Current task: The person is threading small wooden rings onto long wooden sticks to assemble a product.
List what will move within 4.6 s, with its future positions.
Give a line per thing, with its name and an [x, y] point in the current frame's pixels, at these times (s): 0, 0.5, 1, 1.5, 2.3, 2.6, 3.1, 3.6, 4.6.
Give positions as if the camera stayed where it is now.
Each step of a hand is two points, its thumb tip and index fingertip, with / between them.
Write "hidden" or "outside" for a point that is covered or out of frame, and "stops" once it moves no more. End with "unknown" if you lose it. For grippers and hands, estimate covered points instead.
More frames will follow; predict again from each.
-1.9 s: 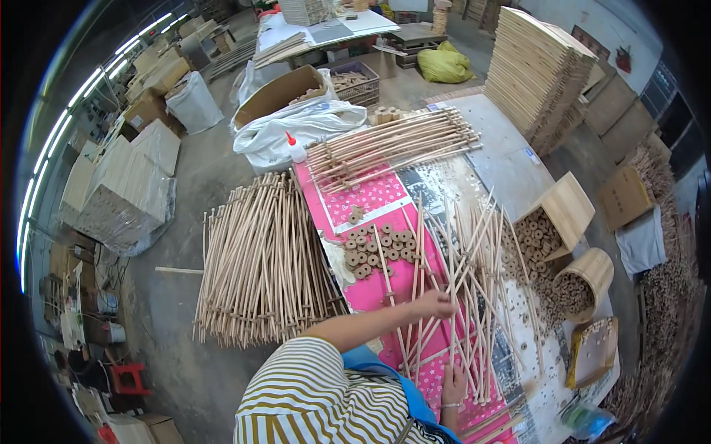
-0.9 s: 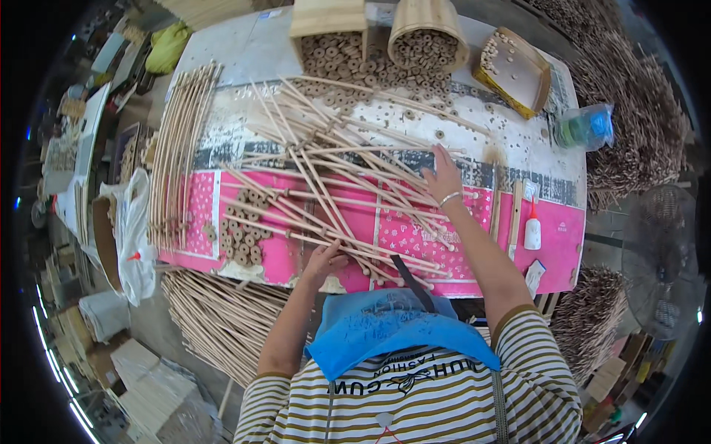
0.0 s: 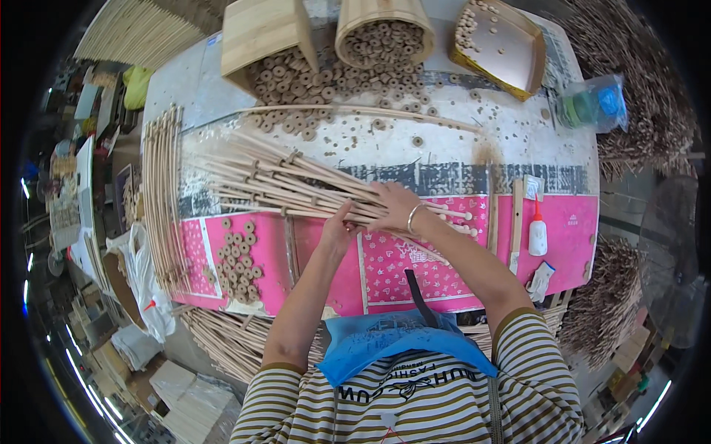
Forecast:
bundle of wooden sticks with rings: [317, 186] [344, 171] [368, 135] [375, 150] [408, 159] [413, 148] stops
bundle of ball-tipped wooden sticks: hidden hidden hidden hidden hidden hidden hidden [503, 346] [507, 364]
left hand: [349, 200]/[355, 206] [356, 187]/[363, 192] [392, 172]/[396, 182] [344, 119]/[349, 98] [342, 180]/[363, 129] [340, 166]/[358, 124] [384, 242]/[404, 219] [418, 271]/[437, 259] [396, 273]/[409, 264]
right hand: [373, 230]/[375, 183] [397, 196]/[382, 168] [435, 161]/[409, 139] [424, 191]/[410, 157] [419, 182]/[425, 156] [498, 306]/[507, 300] [463, 343]/[469, 357] [465, 343]/[469, 356] [473, 366]/[476, 369]

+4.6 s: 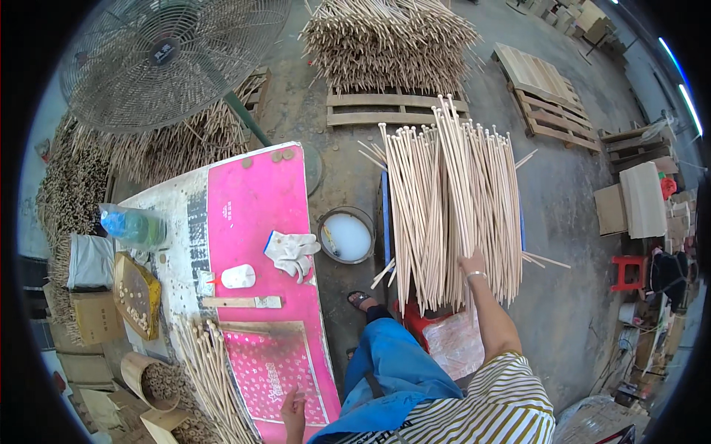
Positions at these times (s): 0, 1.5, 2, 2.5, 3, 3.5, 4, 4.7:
bundle of ball-tipped wooden sticks: [461, 200] [483, 221] [450, 236] [265, 291] outside outside outside [305, 428]
left hand: [302, 401]/[296, 388] [360, 333]/[347, 304] [403, 202]/[406, 201] [205, 301]/[216, 284] unknown
right hand: [460, 257]/[469, 248] [484, 325]/[488, 308] [480, 391]/[484, 367] [435, 358]/[424, 328] [294, 408]/[264, 402] [292, 425]/[269, 426] outside [310, 420]/[309, 414]

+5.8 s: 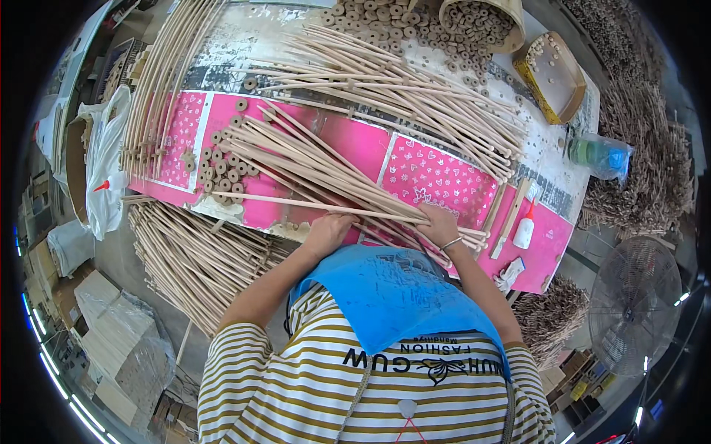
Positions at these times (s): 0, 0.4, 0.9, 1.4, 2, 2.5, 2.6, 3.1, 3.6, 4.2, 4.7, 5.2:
handful of long wooden sticks: hidden [377, 135] [530, 180] [529, 175] [524, 172] [525, 169] [523, 167] [523, 168] [523, 166] [512, 165] [514, 165] [451, 128]
handful of small wooden rings: hidden hidden hidden [452, 50] [445, 47] [443, 44] [442, 44] [440, 49] [425, 39] [440, 55] [430, 41] [351, 40]
left hand: [350, 226]/[353, 221] [365, 205]/[373, 197] [440, 76]/[455, 60] [453, 79]/[469, 64] [446, 70]/[453, 57] [444, 63]/[452, 52] [444, 62]/[451, 52] [444, 58]/[446, 48] [426, 27]/[429, 33] [438, 67]/[445, 62] [441, 42]/[440, 40] [358, 25]/[364, 30]
right hand: [418, 226]/[419, 214] [430, 243]/[434, 226] [483, 244]/[487, 237] [481, 239]/[484, 232] [479, 239]/[483, 232] [477, 241]/[481, 234] [476, 241]/[479, 235] [477, 240]/[480, 238] [477, 244]/[481, 237] [474, 245]/[476, 240] [476, 251]/[478, 246] [470, 266]/[469, 259]

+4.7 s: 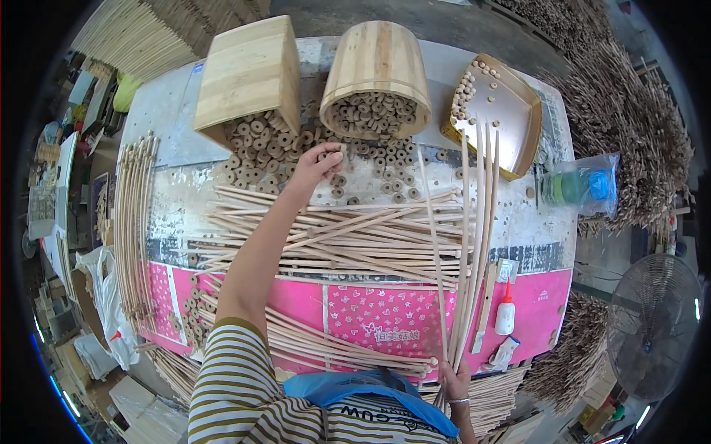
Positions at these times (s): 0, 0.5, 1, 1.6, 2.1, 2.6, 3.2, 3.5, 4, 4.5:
handful of long wooden sticks: [472, 253] [381, 253] [345, 267] [338, 279] [322, 273] [308, 275] [265, 249] [248, 182] [289, 192] [309, 264]
handful of small wooden rings: [328, 160] [239, 213] [203, 241] [196, 258] [186, 262] [185, 266] [221, 290] [232, 273] [219, 261] [201, 256]
left hand: [340, 156]/[341, 149] [236, 197]/[249, 193] [218, 237]/[214, 230] [210, 251]/[205, 248] [195, 254]/[193, 249] [170, 251]/[185, 242] [224, 268]/[234, 271] [228, 255]/[236, 247] [213, 249]/[212, 237] [193, 247]/[194, 235]
right hand: [442, 363]/[445, 356] [432, 384]/[432, 377] [420, 392]/[418, 381] [416, 400]/[415, 390] [411, 389]/[410, 381] [407, 384]/[408, 377] [370, 352]/[373, 339] [372, 272]/[379, 258] [392, 329]/[390, 306] [397, 380]/[395, 364]

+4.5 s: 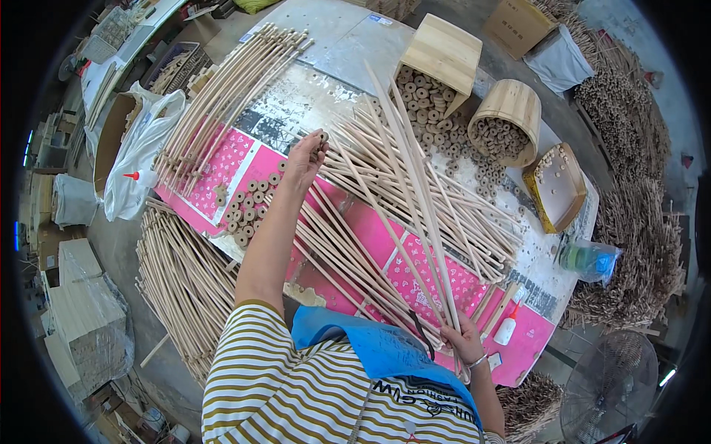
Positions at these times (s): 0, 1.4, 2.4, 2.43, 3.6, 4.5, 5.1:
handful of long wooden sticks: [420, 205] [437, 191] [420, 164] [424, 153] [415, 219] [452, 150] [426, 201]
handful of small wooden rings: [318, 150] [323, 159] [355, 177] [366, 179] [329, 151] [344, 185] [329, 182]
left hand: [319, 138]/[321, 130] [319, 140]/[328, 141] [373, 156]/[379, 159] [379, 156]/[385, 159] [330, 142]/[334, 126] [358, 182]/[355, 182] [336, 168]/[340, 168]
right hand: [443, 328]/[442, 316] [449, 298]/[449, 289] [448, 284]/[447, 274] [452, 275]/[451, 266] [451, 326]/[446, 316] [478, 244]/[479, 231] [453, 301]/[449, 297]

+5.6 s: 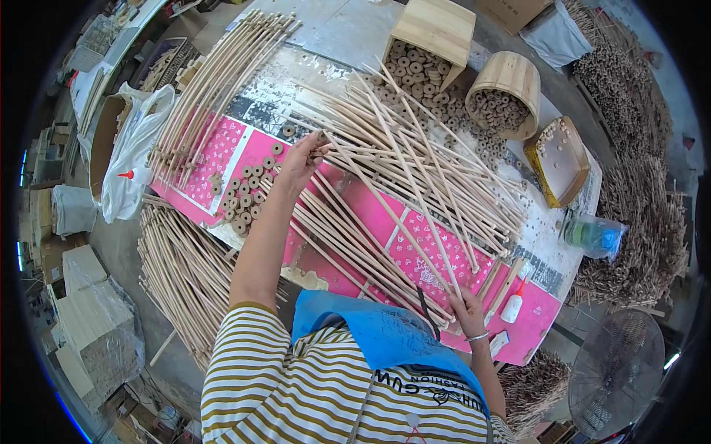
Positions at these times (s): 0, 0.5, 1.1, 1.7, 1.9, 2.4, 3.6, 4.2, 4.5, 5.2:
handful of long wooden sticks: [409, 200] [426, 182] [393, 210] [390, 224] [394, 223] hidden hidden hidden hidden hidden
handful of small wooden rings: [315, 153] [366, 174] [323, 145] [315, 145] [323, 145] [346, 169] [275, 179] [284, 157] [283, 148] hidden
pair of long wooden sticks: hidden hidden hidden hidden hidden hidden [364, 220] [369, 227] [370, 217] [429, 135]
left hand: [315, 132]/[325, 135] [385, 165]/[388, 165] [319, 138]/[326, 127] [314, 133]/[319, 123] [328, 135]/[325, 124] [345, 152]/[353, 147] [266, 174]/[277, 169] [288, 161]/[287, 147] [287, 153]/[287, 139] [353, 160]/[352, 142]
right hand: [453, 297]/[449, 292] [454, 269]/[453, 262] [455, 298]/[453, 285] [455, 313]/[452, 302] [455, 307]/[452, 296] [454, 252]/[461, 237] [434, 303]/[429, 302] [440, 313]/[436, 310] [440, 309]/[437, 306] [490, 227]/[493, 221]

